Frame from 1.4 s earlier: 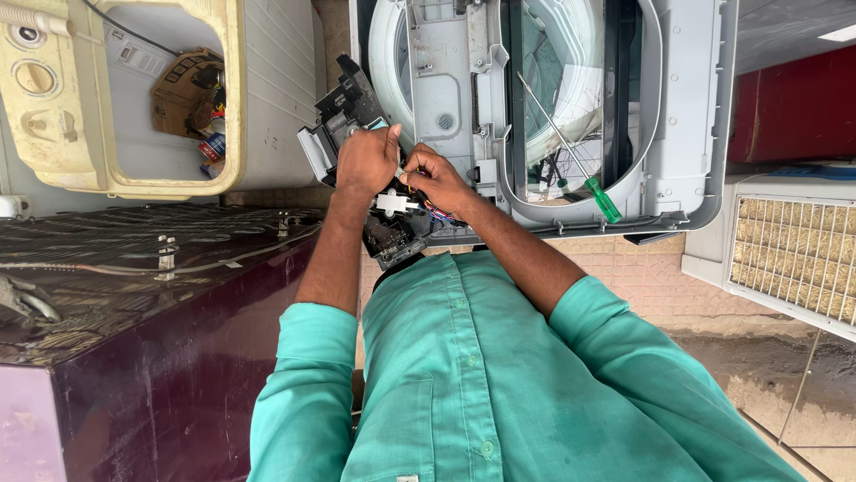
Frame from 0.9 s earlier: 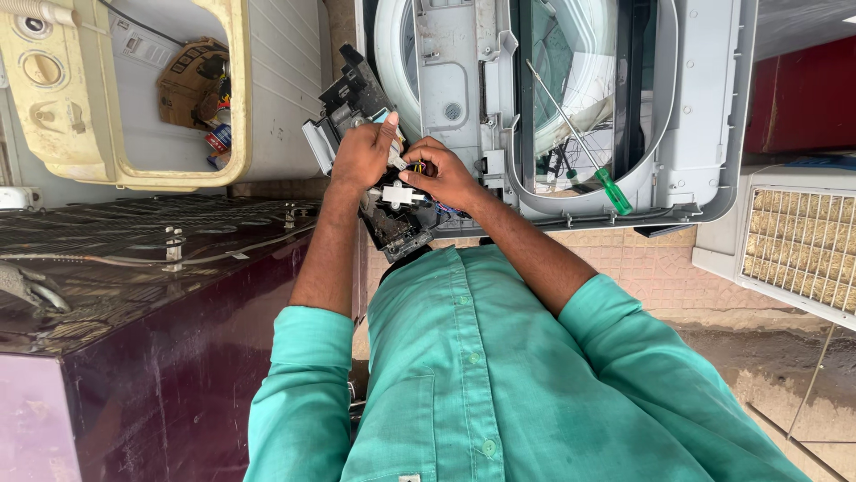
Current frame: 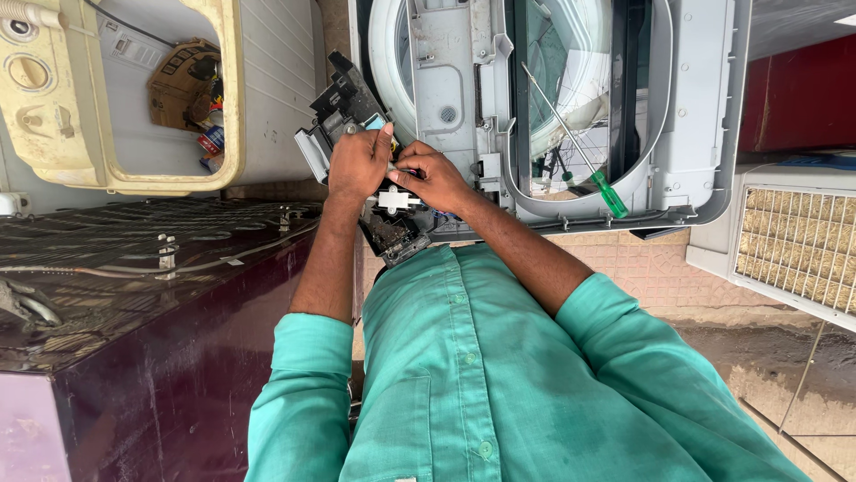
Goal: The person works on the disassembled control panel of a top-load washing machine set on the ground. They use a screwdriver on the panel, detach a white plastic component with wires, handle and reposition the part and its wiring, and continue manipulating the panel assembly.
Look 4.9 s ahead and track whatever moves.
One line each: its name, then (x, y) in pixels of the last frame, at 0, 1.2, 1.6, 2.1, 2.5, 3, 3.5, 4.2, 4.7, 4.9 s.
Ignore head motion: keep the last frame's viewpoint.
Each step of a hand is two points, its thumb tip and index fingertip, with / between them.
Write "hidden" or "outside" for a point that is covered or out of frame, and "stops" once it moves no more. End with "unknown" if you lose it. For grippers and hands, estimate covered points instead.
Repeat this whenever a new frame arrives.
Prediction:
round white plastic sensor: (392, 165) hidden (393, 167) (372, 157) (363, 162) (374, 162) (379, 169) (385, 179) stops
left hand: (391, 124)/(387, 154) (390, 124)/(388, 152) (392, 122)/(385, 152) (395, 149)/(377, 153) (379, 157)/(376, 145) (380, 168)/(384, 149) (399, 175)/(377, 167) (396, 177)/(379, 186) (377, 177)/(383, 165) (379, 177)/(382, 167)
right hand: (393, 178)/(394, 171) (395, 175)/(399, 173) (398, 177)/(409, 175) (408, 183)/(409, 173) (405, 176)/(400, 146) (401, 171)/(390, 167) (397, 177)/(393, 171) stops

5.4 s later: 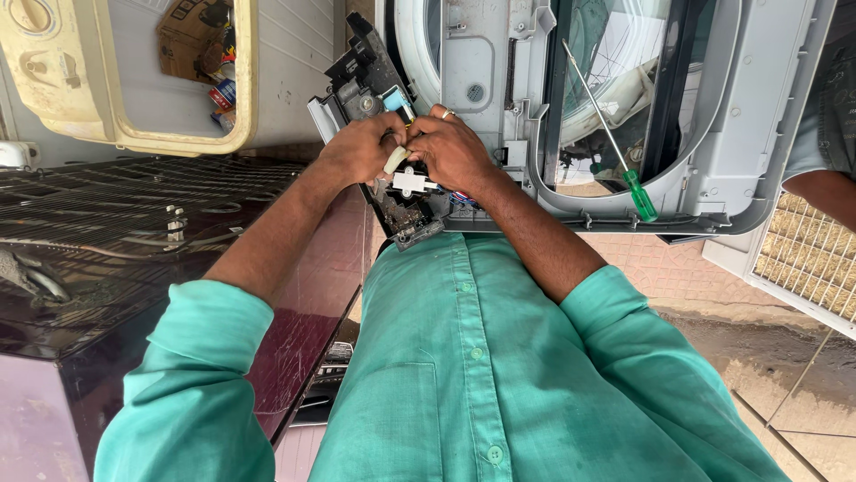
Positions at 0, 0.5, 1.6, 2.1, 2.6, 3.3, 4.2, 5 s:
round white plastic sensor: (395, 159) (398, 157) (380, 160) (391, 153) (338, 134) (418, 147) (437, 142) (540, 192)
black plastic panel assembly with wires: (380, 125) (381, 124) (379, 134) (380, 128) (378, 135) (377, 137) (381, 146) (381, 146)
left hand: (399, 139)/(399, 142) (397, 147)/(398, 144) (372, 138)/(385, 166) (390, 172)/(406, 132) (324, 120)/(351, 112) (419, 156)/(402, 119) (433, 157)/(412, 112) (517, 204)/(537, 170)
right hand: (417, 155)/(412, 160) (415, 152)/(409, 156) (409, 162)/(404, 161) (415, 160)/(411, 159) (415, 163)/(410, 153) (435, 158)/(432, 132) (482, 162)/(483, 125) (517, 225)/(544, 155)

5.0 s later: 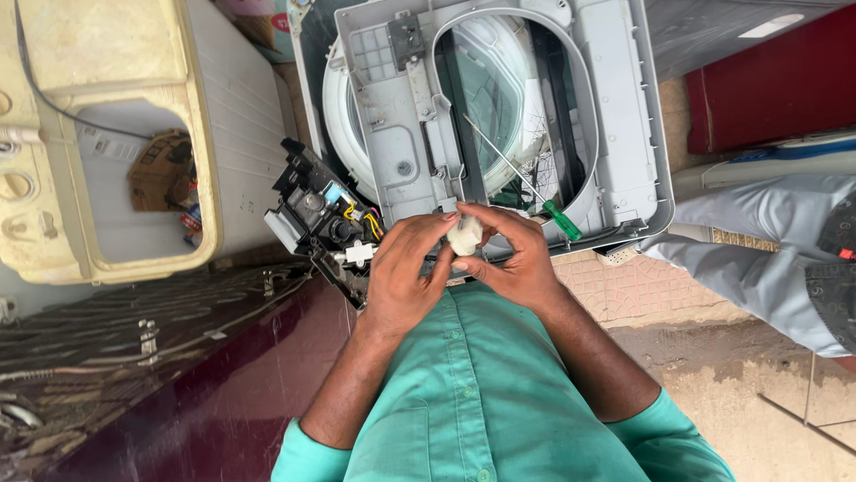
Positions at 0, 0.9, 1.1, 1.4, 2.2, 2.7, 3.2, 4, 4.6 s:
round white plastic sensor: (465, 234) (459, 229) (450, 226) (441, 221) (425, 217) (424, 212) (426, 211) (423, 218) (431, 222)
left hand: (450, 249)/(451, 216) (466, 255)/(428, 206) (459, 248)/(420, 200) (451, 245)/(411, 199) (439, 233)/(403, 203) (439, 226)/(402, 198) (441, 224)/(406, 198) (433, 235)/(402, 209) (439, 232)/(408, 206)
right hand: (457, 267)/(463, 204) (478, 240)/(473, 207) (482, 241)/(476, 208) (493, 247)/(512, 199) (457, 256)/(457, 207) (452, 250)/(462, 189) (453, 253)/(465, 192) (450, 267)/(434, 225) (439, 238)/(442, 192)

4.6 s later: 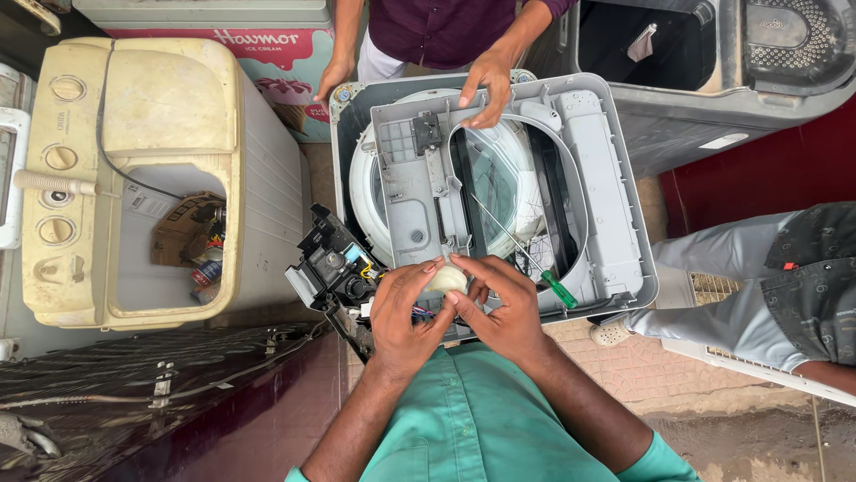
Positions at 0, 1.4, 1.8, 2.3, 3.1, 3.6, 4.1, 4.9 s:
round white plastic sensor: (447, 280) (391, 315) (394, 301) (407, 293) (414, 299) (532, 248) (661, 181) (540, 242)
left hand: (453, 290)/(430, 264) (401, 334)/(358, 270) (407, 319)/(358, 251) (418, 313)/(373, 244) (423, 322)/(380, 252) (413, 317)/(362, 253) (371, 317)/(334, 279) (415, 321)/(402, 296)
right hand: (452, 296)/(457, 255) (410, 341)/(365, 293) (408, 336)/(362, 270) (424, 325)/(380, 261) (430, 329)/(402, 276) (502, 255)/(546, 209) (616, 185)/(702, 153) (564, 234)/(541, 232)

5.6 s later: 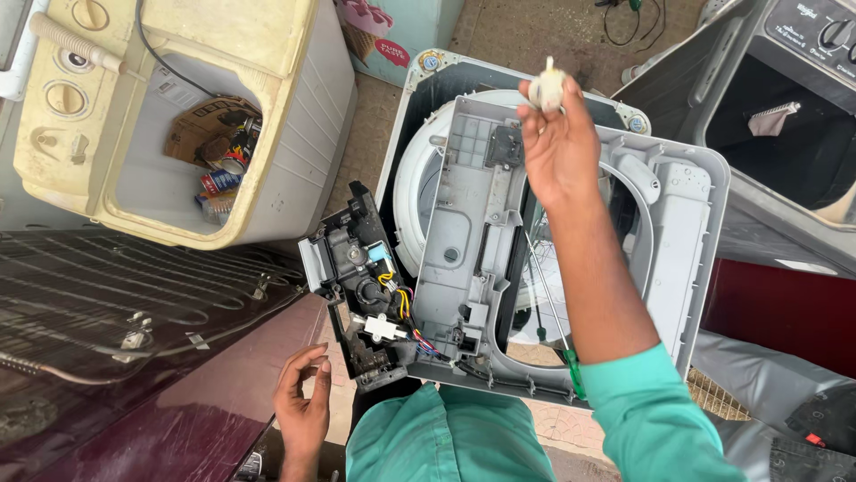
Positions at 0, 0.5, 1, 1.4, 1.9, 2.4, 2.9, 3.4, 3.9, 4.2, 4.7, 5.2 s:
round white plastic sensor: (548, 88) outside hidden hidden hidden hidden hidden hidden hidden hidden hidden hidden
black plastic panel assembly with wires: (364, 287) (364, 287) (364, 287) (364, 287) (364, 290) (366, 291) (366, 283) (388, 281) (400, 290) (443, 299) (466, 279) (464, 284)
left hand: (327, 364)/(323, 351) (319, 400)/(316, 392) (324, 400)/(322, 394) (324, 370)/(321, 358) (344, 351)/(341, 337) (314, 337)/(342, 318) (341, 288)/(356, 278) (367, 280)/(369, 253) (406, 292)/(393, 255) (466, 308)/(440, 258) (458, 341)/(461, 317) (395, 268)/(389, 263)
right hand: (573, 91)/(553, 82) outside outside outside (554, 275)/(545, 256) (547, 387)/(537, 377) (484, 398)/(475, 384) (429, 383)/(462, 337) (408, 391)/(474, 308) (428, 383)/(496, 303) (470, 345)/(508, 302) (502, 368)/(539, 339)

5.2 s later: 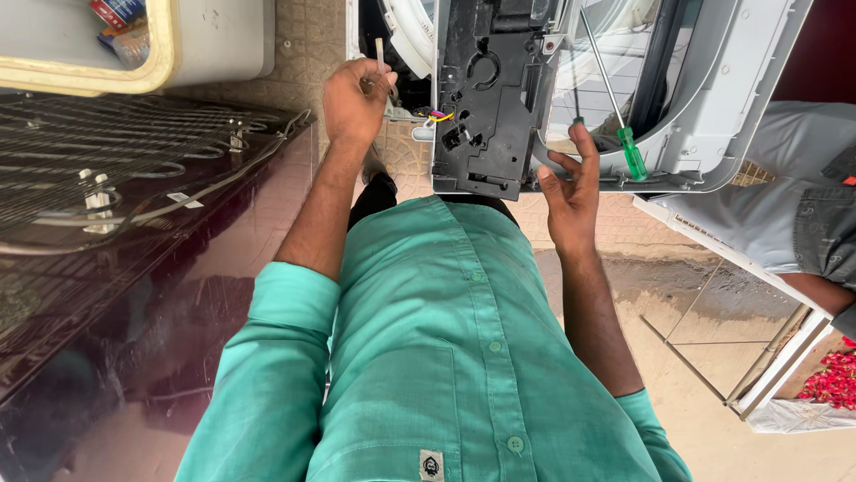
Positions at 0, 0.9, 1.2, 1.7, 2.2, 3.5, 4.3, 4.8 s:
thin translucent tube: (380, 58) (368, 53) (374, 100) hidden hidden hidden hidden hidden
left hand: (392, 77)/(383, 72) (376, 57)/(369, 49) (381, 104)/(376, 97) (399, 146)/(396, 135) (399, 147)/(395, 129) (387, 119)/(395, 111) (376, 110)/(397, 105) (385, 119)/(392, 114)
right hand: (540, 170)/(580, 129) (585, 200)/(603, 174) (584, 197)/(598, 171) (582, 191)/(595, 165) (577, 190)/(587, 164) (547, 248)/(562, 232) (428, 164)/(430, 136) (451, 179)/(452, 160)

